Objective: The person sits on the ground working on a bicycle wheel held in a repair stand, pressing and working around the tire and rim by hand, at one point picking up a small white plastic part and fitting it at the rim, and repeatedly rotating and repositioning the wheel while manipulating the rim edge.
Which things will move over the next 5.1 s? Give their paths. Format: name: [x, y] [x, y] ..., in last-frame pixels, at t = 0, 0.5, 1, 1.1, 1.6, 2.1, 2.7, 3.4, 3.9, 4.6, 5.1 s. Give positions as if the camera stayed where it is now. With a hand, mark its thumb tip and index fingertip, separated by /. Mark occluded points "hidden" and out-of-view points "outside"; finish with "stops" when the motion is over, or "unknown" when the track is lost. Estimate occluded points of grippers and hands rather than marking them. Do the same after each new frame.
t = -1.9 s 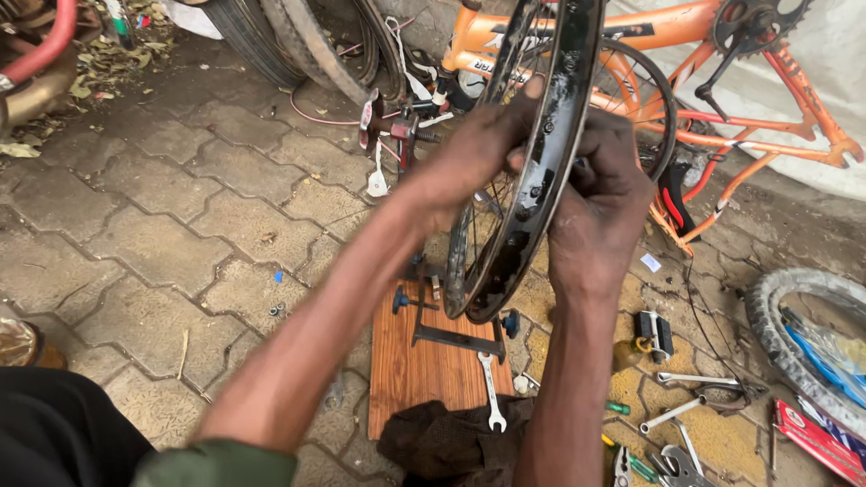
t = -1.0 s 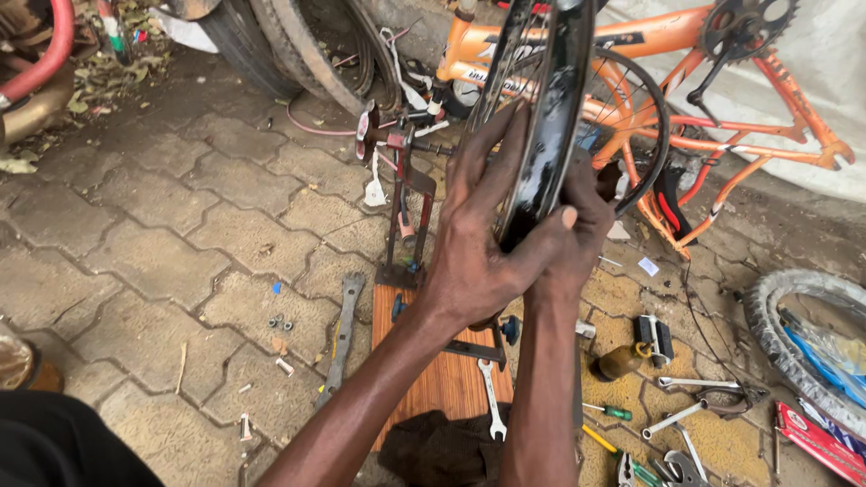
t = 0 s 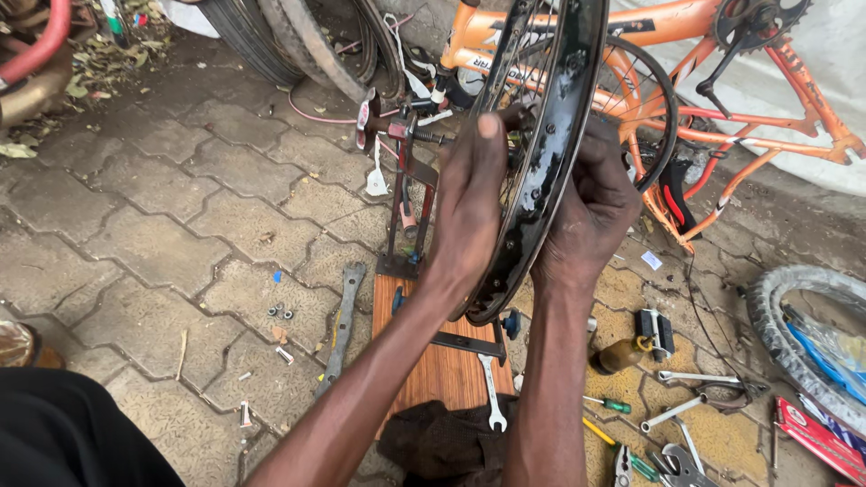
black spoked bicycle wheel: [530, 146] [527, 148] [530, 143] [527, 145] [537, 143] [535, 139] [536, 143] [534, 147] [532, 147] [525, 152] [517, 166]
small round silver spoke wrench: [525, 119] hidden hidden hidden [582, 167] hidden hidden [521, 151] [525, 150] [588, 157] [615, 148]
left hand: [508, 127]/[523, 127] [531, 93]/[555, 147] [465, 154]/[487, 135] [523, 236]/[496, 170] [563, 229]/[515, 141] [583, 216]/[521, 115] [582, 218]/[518, 112] [581, 222]/[515, 112] [496, 137]/[528, 149] [532, 116]/[529, 80] [407, 218]/[436, 266]
right hand: [545, 151]/[550, 145] [534, 152]/[555, 98] [525, 128]/[545, 120] [533, 128]/[544, 114] [587, 173]/[595, 147] [558, 152]/[558, 123] [543, 167]/[554, 120] [553, 154]/[554, 137] [553, 168]/[559, 151] [582, 164]/[593, 162] [601, 164]/[616, 160]

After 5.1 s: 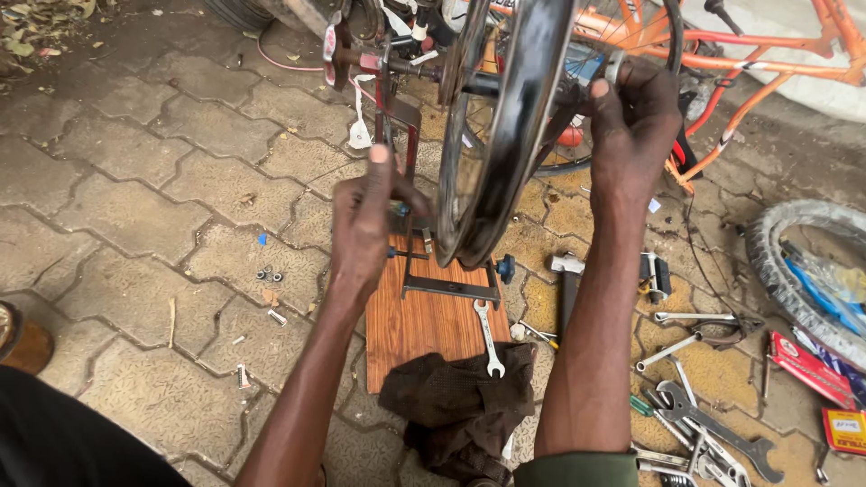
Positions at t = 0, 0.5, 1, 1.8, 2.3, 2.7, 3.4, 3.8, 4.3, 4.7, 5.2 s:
black spoked bicycle wheel: [503, 92] [505, 99] [508, 101] [498, 129] [495, 135] [500, 133] [493, 127] [493, 126] [485, 124] [484, 119] [489, 111]
small round silver spoke wrench: [613, 68] [610, 71] [631, 70] [541, 254] [569, 255] [574, 255] [561, 253] [562, 250] [559, 250] [557, 241] [545, 220]
left hand: [385, 158]/[422, 211] [426, 176]/[443, 181] [487, 208]/[455, 203] [490, 203]/[452, 211] [487, 202]/[451, 211] [487, 202]/[451, 212] [477, 201]/[445, 230] [469, 214]/[438, 223] [468, 241]/[442, 248] [447, 239]/[432, 228] [449, 248]/[446, 233]
right hand: [598, 88]/[615, 82] [587, 91]/[607, 86] [608, 86]/[628, 88] [541, 262]/[530, 257] [564, 251]/[551, 254] [569, 249]/[557, 255] [555, 248]/[543, 256] [559, 246]/[544, 252] [558, 245]/[543, 255] [551, 245]/[545, 246] [526, 238]/[561, 210]

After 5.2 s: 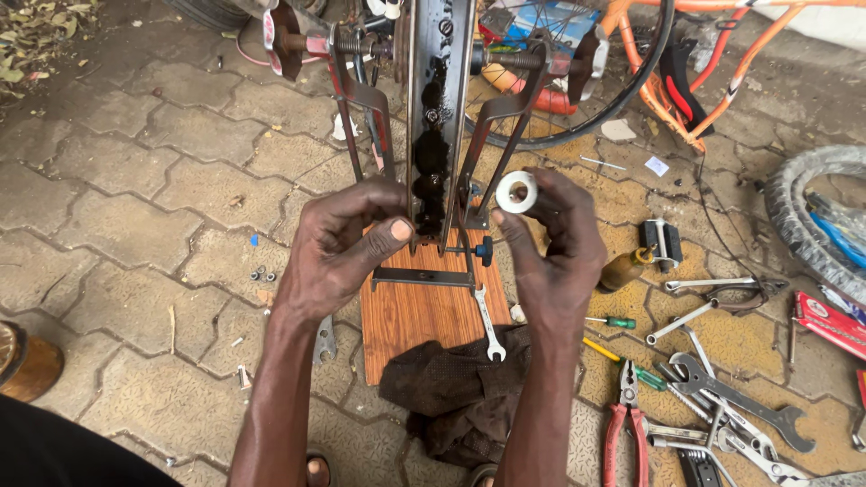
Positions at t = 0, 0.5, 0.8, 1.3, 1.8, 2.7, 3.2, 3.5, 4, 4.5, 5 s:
black spoked bicycle wheel: [437, 78] [451, 39] [463, 19] [462, 12] [451, 16] [441, 40] [462, 32] [459, 30] [456, 16] [450, 34] [445, 24]
small round silver spoke wrench: [516, 192] [478, 123] [471, 94] [458, 38] outside hidden hidden hidden hidden hidden hidden
left hand: [411, 231]/[409, 215] [444, 154]/[427, 85] [508, 100]/outside [502, 80]/outside outside outside [498, 124]/outside [501, 104]/outside [468, 66]/outside outside [475, 155]/[424, 56]
right hand: [498, 214]/[532, 179] [476, 126]/[503, 64] [474, 22]/outside outside outside [435, 31]/outside [487, 67]/[499, 29] [491, 34]/outside outside [458, 9]/outside outside

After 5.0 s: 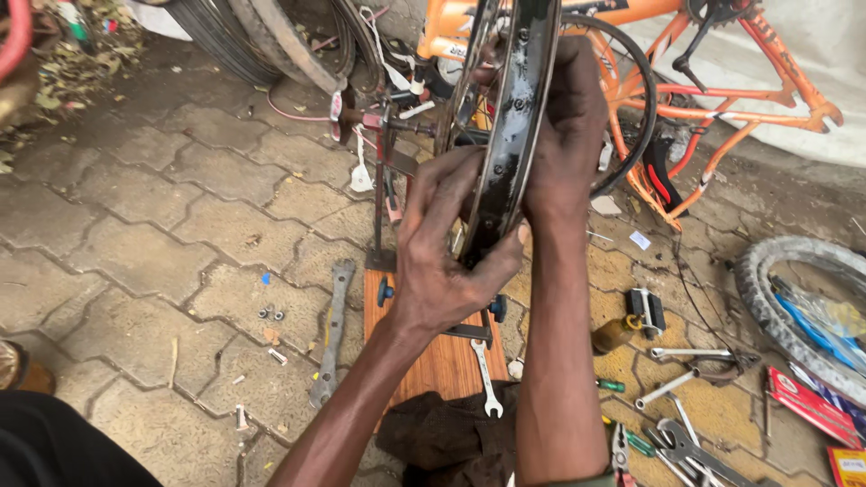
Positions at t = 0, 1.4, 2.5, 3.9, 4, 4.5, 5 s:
left hand: [511, 235]/[479, 157] [529, 187]/[485, 100] [482, 102]/[486, 96] [527, 199]/[488, 95] [527, 195]/[492, 90] [465, 129]/[496, 145] [492, 102]/[501, 134]
right hand: [507, 75]/[522, 62] [521, 151]/[536, 121] [490, 145]/[511, 119] [527, 152]/[524, 129] [528, 156]/[529, 133] [510, 160]/[520, 145] [491, 161]/[506, 141]

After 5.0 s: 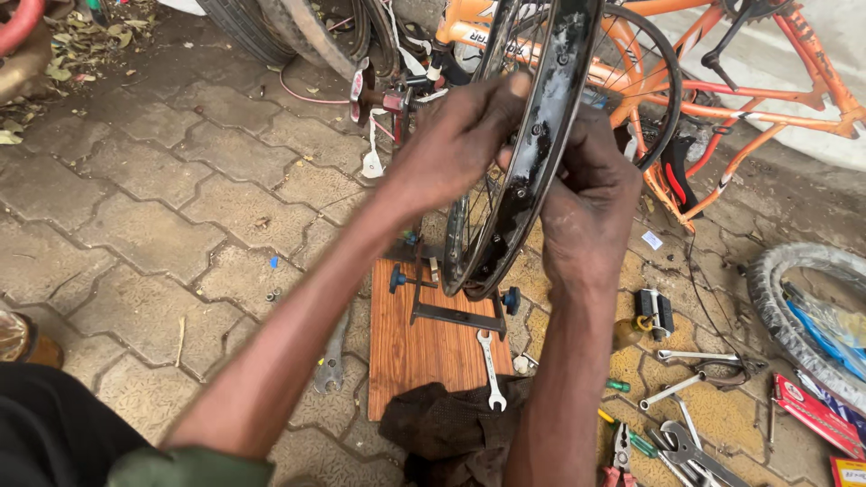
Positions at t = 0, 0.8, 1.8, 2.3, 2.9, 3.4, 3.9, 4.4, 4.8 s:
black spoked bicycle wheel: [522, 124] [512, 146] [514, 173] [510, 175] [511, 175] [510, 175] [506, 174] [511, 177] [501, 173]
left hand: [519, 89]/[525, 124] [413, 188]/[442, 239] [494, 237]/[460, 245] [504, 241]/[464, 252] [501, 245]/[463, 256] [497, 239]/[462, 254] [492, 244]/[458, 265] [477, 229]/[458, 238] [482, 267]/[467, 276]
right hand: [515, 151]/[532, 131] [615, 113]/[637, 119] [611, 117]/[631, 117] [612, 119]/[626, 128] [614, 120]/[631, 125] [618, 121]/[632, 126] [619, 120]/[633, 126] [616, 121]/[628, 133] [612, 122]/[627, 131]

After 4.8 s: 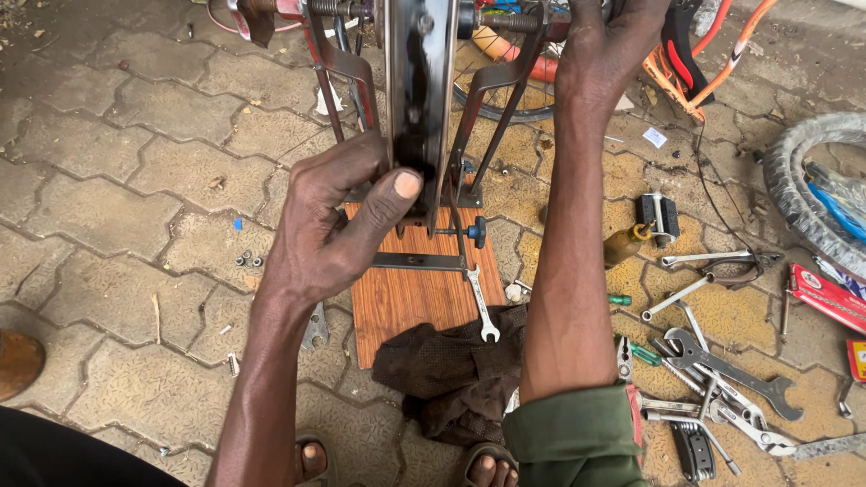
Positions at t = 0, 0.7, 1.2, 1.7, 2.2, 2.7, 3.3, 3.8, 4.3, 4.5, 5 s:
black spoked bicycle wheel: [418, 57] [423, 46] [430, 9] outside outside outside outside outside outside outside outside
small round silver spoke wrench: hidden [565, 70] [485, 103] [461, 42] outside hidden hidden hidden outside outside outside
left hand: [409, 185]/[408, 200] [409, 183]/[392, 209] [425, 150]/[408, 152] [490, 39]/outside [487, 29]/outside outside [491, 93]/outside [493, 59]/outside outside outside outside
right hand: outside [552, 87]/[548, 74] [466, 135]/[498, 85] [470, 4]/outside outside outside outside outside outside outside outside

